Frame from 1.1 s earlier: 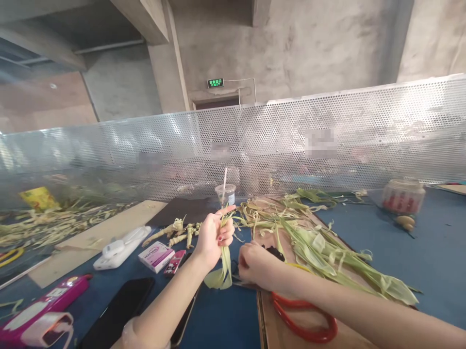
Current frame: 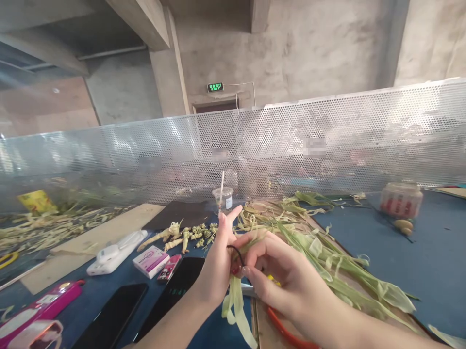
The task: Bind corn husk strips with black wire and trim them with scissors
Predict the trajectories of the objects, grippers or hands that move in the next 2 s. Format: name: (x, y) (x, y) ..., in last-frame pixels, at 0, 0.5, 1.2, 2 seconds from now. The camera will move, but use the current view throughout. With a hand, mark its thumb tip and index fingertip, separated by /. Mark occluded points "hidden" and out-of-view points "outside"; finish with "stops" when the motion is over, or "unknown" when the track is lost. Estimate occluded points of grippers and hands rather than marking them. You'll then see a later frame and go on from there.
bunch of pale green corn husk strips: (235, 289) (239, 287) (229, 279) (231, 284)
thin black wire: (237, 252) (250, 226) stops
left hand: (223, 213)/(243, 209) (244, 224)/(259, 240) (257, 239)/(257, 246) (253, 231)/(254, 243)
right hand: (250, 273)/(252, 277) (259, 240)/(263, 247) (261, 235)/(265, 245) (260, 243)/(261, 246)

